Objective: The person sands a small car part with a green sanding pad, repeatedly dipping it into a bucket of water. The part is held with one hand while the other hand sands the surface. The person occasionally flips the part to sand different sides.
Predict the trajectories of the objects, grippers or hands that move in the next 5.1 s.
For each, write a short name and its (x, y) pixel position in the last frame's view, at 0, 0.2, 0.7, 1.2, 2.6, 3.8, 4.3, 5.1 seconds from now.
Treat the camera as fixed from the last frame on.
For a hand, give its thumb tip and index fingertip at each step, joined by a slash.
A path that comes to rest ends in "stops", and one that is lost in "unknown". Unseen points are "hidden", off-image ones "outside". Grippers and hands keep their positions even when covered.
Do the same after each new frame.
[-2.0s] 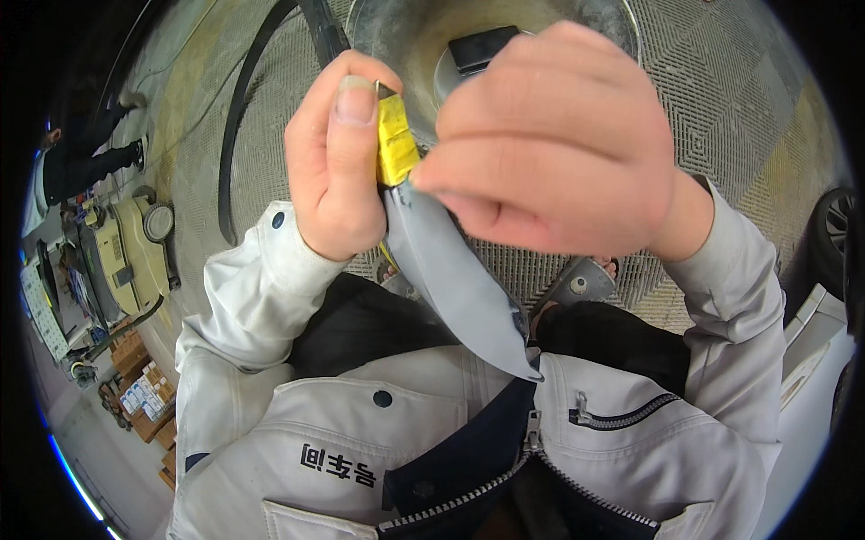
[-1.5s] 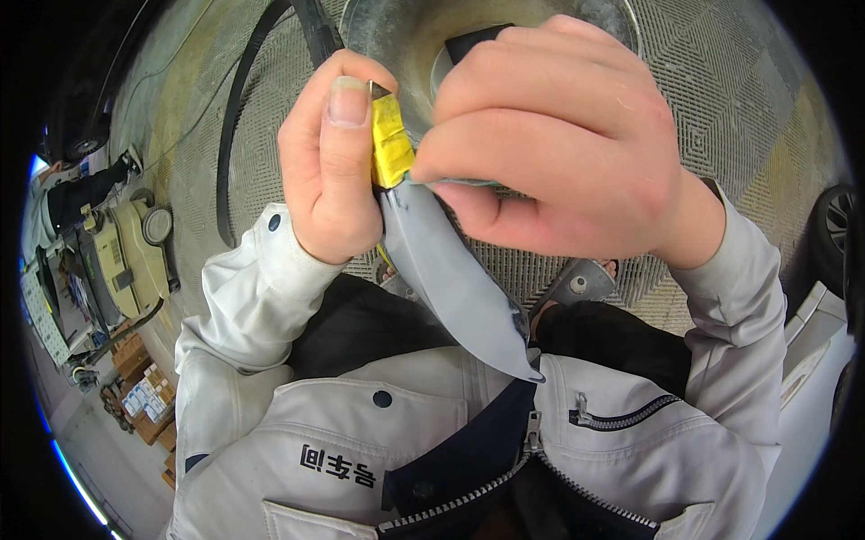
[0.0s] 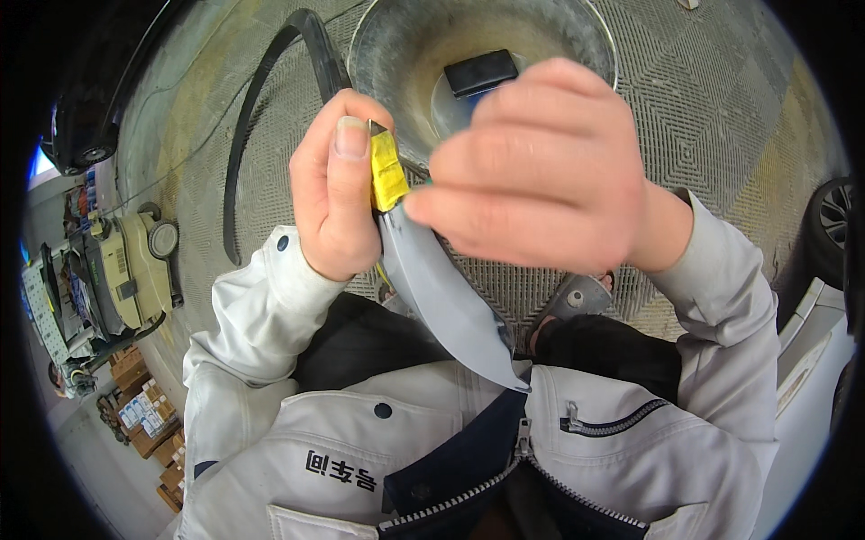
black and grey car part with yellow tape: (426, 277) (424, 279) (416, 252) (432, 214) (438, 142) (438, 129) (469, 128) (473, 116)
green sanding pad: hidden (433, 218) (541, 122) (535, 95) (588, 79) (465, 143) (497, 127) (491, 88)
left hand: (349, 124)/(389, 144) (347, 124)/(387, 143) (335, 98)/(383, 118) (364, 62)/(396, 82) outside/(401, 28) (426, 66)/(417, 32) (461, 62)/(445, 36) (471, 50)/(458, 29)
right hand: (476, 223)/(446, 205) (467, 232)/(437, 219) (500, 119)/(485, 101) (517, 29)/(513, 24) (585, 67)/(547, 12) (504, 187)/(468, 108) (508, 159)/(486, 88) (499, 122)/(484, 60)

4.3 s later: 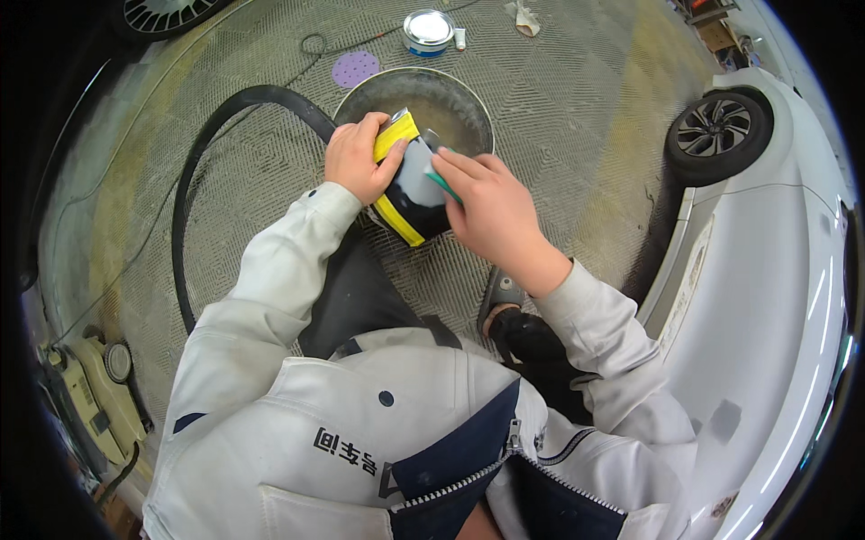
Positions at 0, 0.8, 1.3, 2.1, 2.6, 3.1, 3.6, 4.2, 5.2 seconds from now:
green sanding pad: (443, 182) (434, 159) (432, 161) (457, 195) (511, 233) (478, 215) (450, 191) (457, 193) (435, 175)
right hand: (453, 199)/(433, 161) (441, 179)/(427, 143) (441, 184)/(429, 146) (460, 204)/(445, 168) (507, 242)/(504, 207) (480, 226)/(471, 190) (459, 213)/(444, 179) (456, 204)/(442, 168) (443, 187)/(426, 153)

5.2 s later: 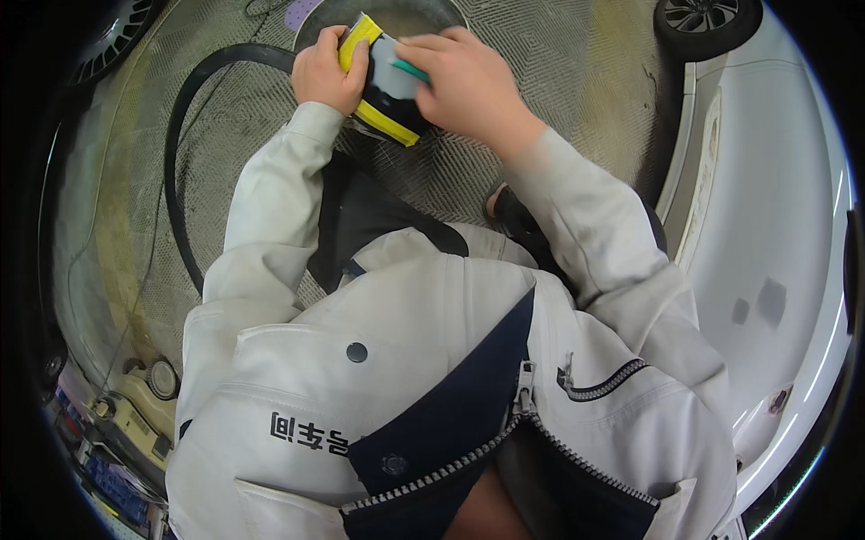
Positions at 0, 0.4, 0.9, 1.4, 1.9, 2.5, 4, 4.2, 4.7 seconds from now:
green sanding pad: (412, 70) (428, 86) (433, 87) (433, 92) (481, 121) (506, 117) (421, 80) (423, 86) (388, 67)
right hand: (424, 80)/(396, 51) (438, 99)/(414, 65) (440, 101)/(418, 62) (448, 108)/(417, 64) (487, 134)/(465, 91) (501, 128)/(501, 84) (437, 104)/(408, 63) (430, 100)/(406, 59) (412, 87)/(381, 47)

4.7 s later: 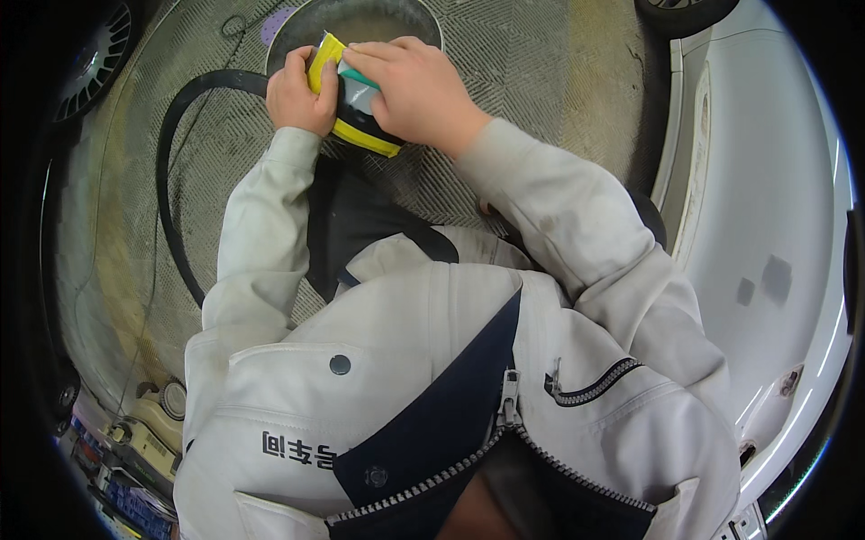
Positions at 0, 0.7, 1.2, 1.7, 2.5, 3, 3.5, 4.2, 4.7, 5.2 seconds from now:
green sanding pad: (361, 77) (404, 96) (433, 108) (418, 100) (463, 124) (468, 125) (469, 127) (464, 125) stops
right hand: (388, 94)/(351, 58) (416, 108)/(384, 76) (451, 128)/(414, 89) (433, 118)/(397, 84) (469, 135)/(442, 97) (472, 140)/(452, 99) (473, 142)/(454, 99) (471, 140)/(450, 99) stops

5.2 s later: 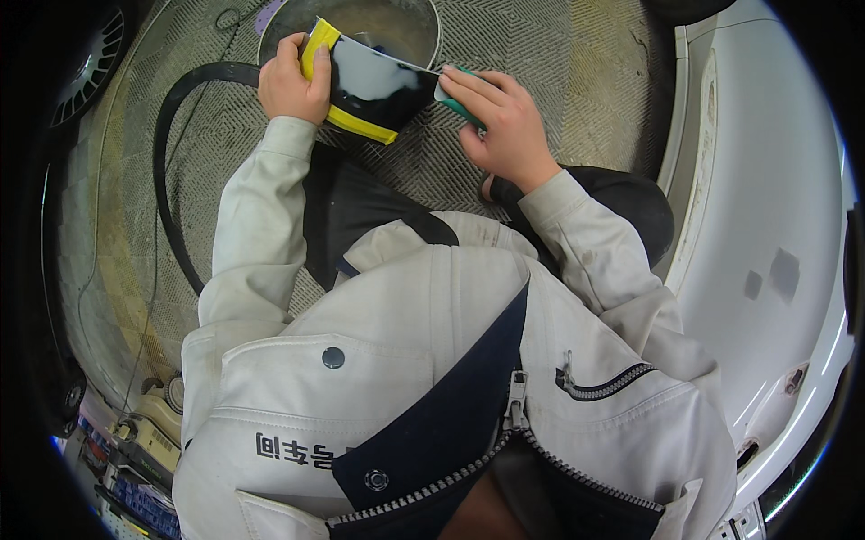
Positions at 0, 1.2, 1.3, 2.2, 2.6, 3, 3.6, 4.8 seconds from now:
green sanding pad: (459, 104) (458, 106) (459, 105) (356, 62) (369, 66) (458, 105) (476, 99) (463, 86)
right hand: (472, 120)/(442, 81) (472, 120)/(443, 80) (472, 120)/(443, 80) (382, 76)/(351, 49) (389, 80)/(355, 50) (467, 117)/(430, 78) (485, 111)/(452, 72) (456, 113)/(432, 70)

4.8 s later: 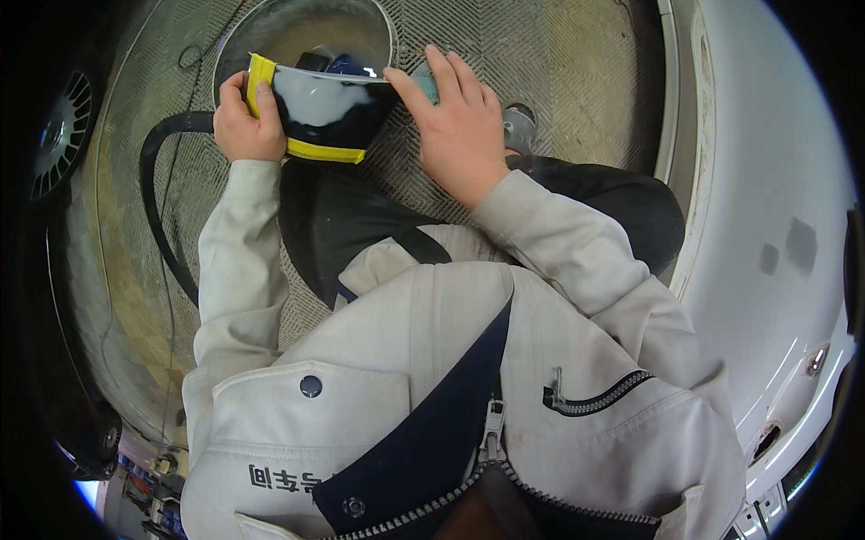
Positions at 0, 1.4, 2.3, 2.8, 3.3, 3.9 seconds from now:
green sanding pad: (427, 85) (363, 102) (295, 92) (352, 99) (373, 102) (310, 90)
right hand: (425, 115)/(390, 75) (378, 108)/(326, 84) (329, 100)/(303, 85) (358, 103)/(317, 85) (387, 103)/(340, 84) (341, 98)/(303, 79)

